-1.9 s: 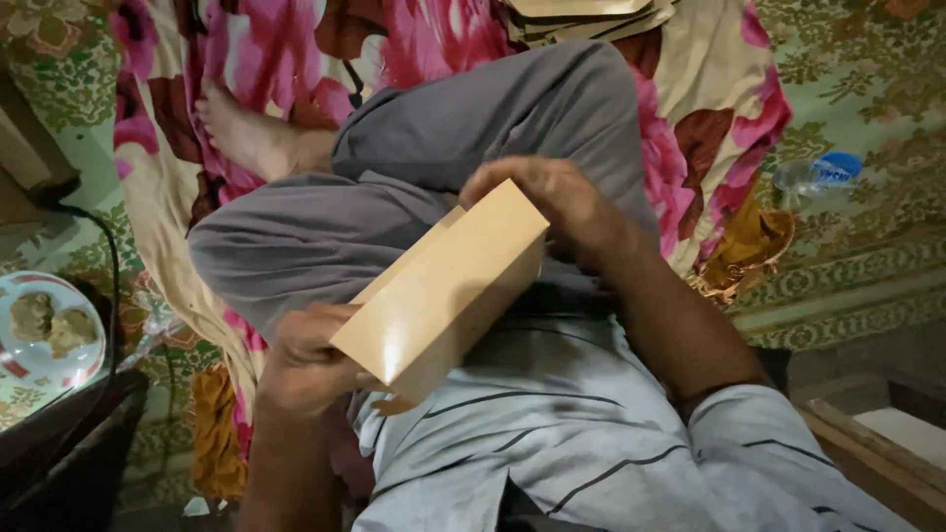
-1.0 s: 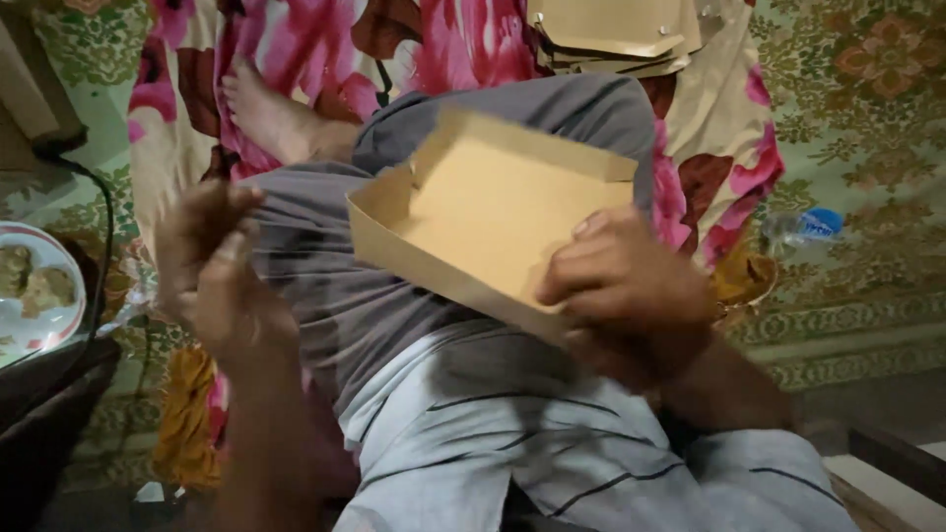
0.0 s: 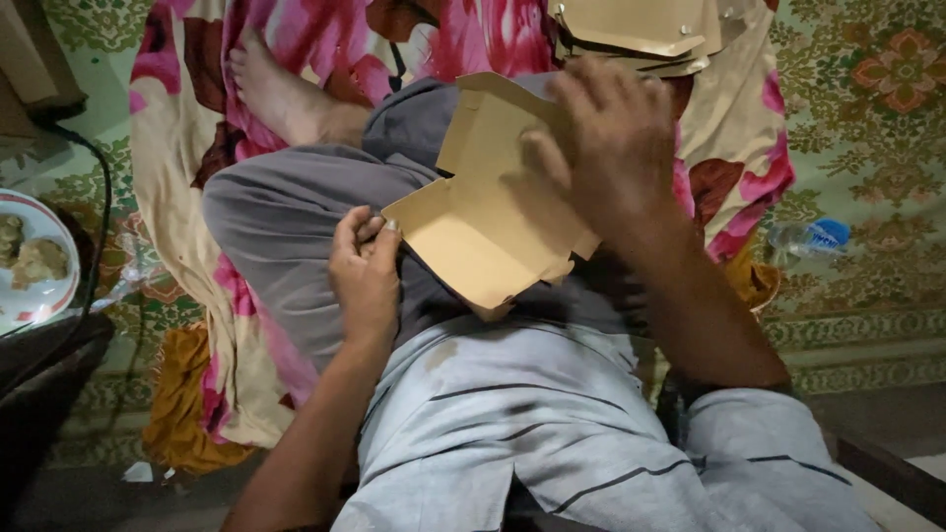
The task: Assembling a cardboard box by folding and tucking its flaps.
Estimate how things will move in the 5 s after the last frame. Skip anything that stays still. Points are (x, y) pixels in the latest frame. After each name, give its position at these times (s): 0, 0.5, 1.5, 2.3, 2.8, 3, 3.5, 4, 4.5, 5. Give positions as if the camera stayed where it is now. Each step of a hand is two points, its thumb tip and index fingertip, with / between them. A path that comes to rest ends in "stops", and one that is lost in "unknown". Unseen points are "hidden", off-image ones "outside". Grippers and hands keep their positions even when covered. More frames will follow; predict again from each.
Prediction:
tan cardboard clamshell box: (495, 199) (504, 174) (484, 189) (439, 244) (459, 242) (460, 242) (465, 242) (492, 240) (502, 242) (464, 218)
left hand: (392, 225)/(363, 208) (386, 202)/(370, 186) (350, 190)/(333, 151) (344, 165)/(323, 132) (365, 154)/(367, 126) (379, 153)/(375, 123) (392, 178)/(383, 127) (401, 189)/(398, 139) (405, 207)/(411, 162) (372, 199)/(376, 154)
right hand: (530, 140)/(544, 94) (624, 127)/(618, 123) (630, 220)/(631, 203) (624, 444)/(533, 349) (543, 303)/(542, 281) (528, 277)/(530, 251) (519, 264)/(489, 188) (503, 227)/(513, 223) (513, 194)/(490, 203) (580, 248)/(514, 153)

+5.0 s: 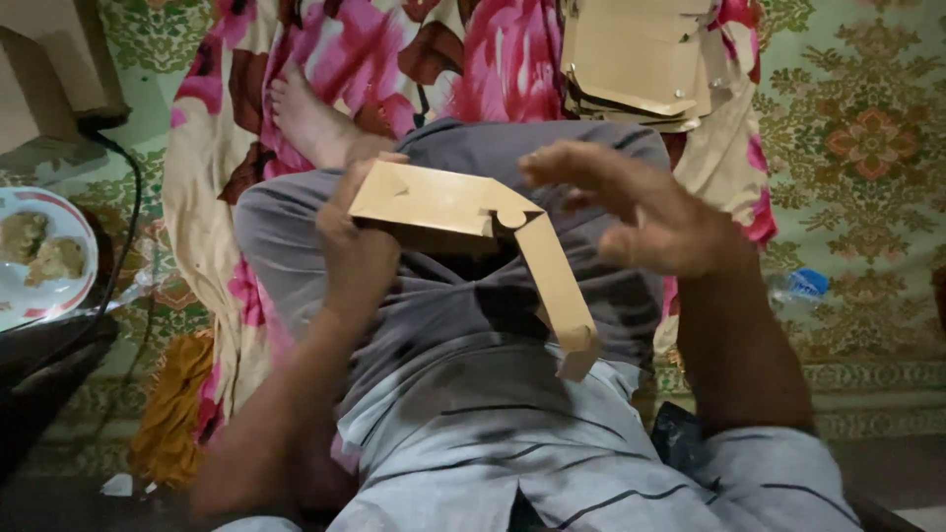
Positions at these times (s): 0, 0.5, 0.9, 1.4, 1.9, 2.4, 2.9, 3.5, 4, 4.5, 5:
tan cardboard clamshell box: (480, 229) (461, 215) (487, 260) (492, 265) (484, 262) (490, 257) (486, 262) (492, 264) (500, 251) (494, 252) (490, 251)
left hand: (396, 206)/(405, 164) (417, 150)/(424, 107) (462, 192)/(481, 163) (465, 189)/(488, 165) (442, 191)/(400, 123) (474, 294)/(485, 285) (488, 277)/(495, 291) (494, 268)/(497, 293) (516, 303)/(522, 301) (534, 302)/(535, 287) (499, 284)/(513, 277)
right hand: (593, 255)/(535, 169) (505, 349)/(478, 293) (582, 303)/(574, 305) (562, 290)/(546, 262) (560, 277)/(562, 276) (546, 280)/(548, 282) (544, 282)/(546, 287) (549, 305)/(540, 285) (558, 276)/(563, 276) (551, 272)/(560, 274) (550, 257)/(561, 265)

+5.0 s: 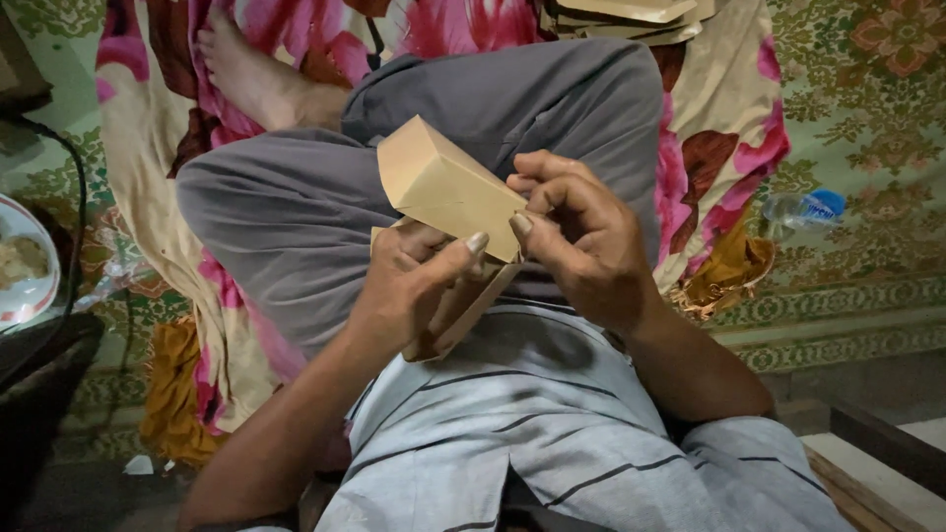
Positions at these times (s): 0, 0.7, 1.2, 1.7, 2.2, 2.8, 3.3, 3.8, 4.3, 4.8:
tan cardboard clamshell box: (451, 219) (451, 215) (453, 221) (453, 219) (448, 220) (430, 203) (412, 200) (402, 193) (393, 158) (450, 228)
left hand: (465, 254)/(482, 244) (476, 253)/(492, 226) (485, 254)/(496, 233) (463, 211)/(463, 270) (484, 227)/(481, 227) (480, 219)/(474, 190) (462, 198)/(450, 176) (454, 198)/(441, 180) (398, 237)/(375, 170) (360, 208)/(357, 154)
right hand: (517, 219)/(531, 227) (520, 216)/(518, 212) (521, 210)/(530, 206) (512, 225)/(525, 202) (518, 214)/(524, 202) (511, 214)/(516, 203) (497, 207)/(499, 188) (478, 213)/(477, 194) (530, 139)/(518, 125) (563, 132)/(537, 164)

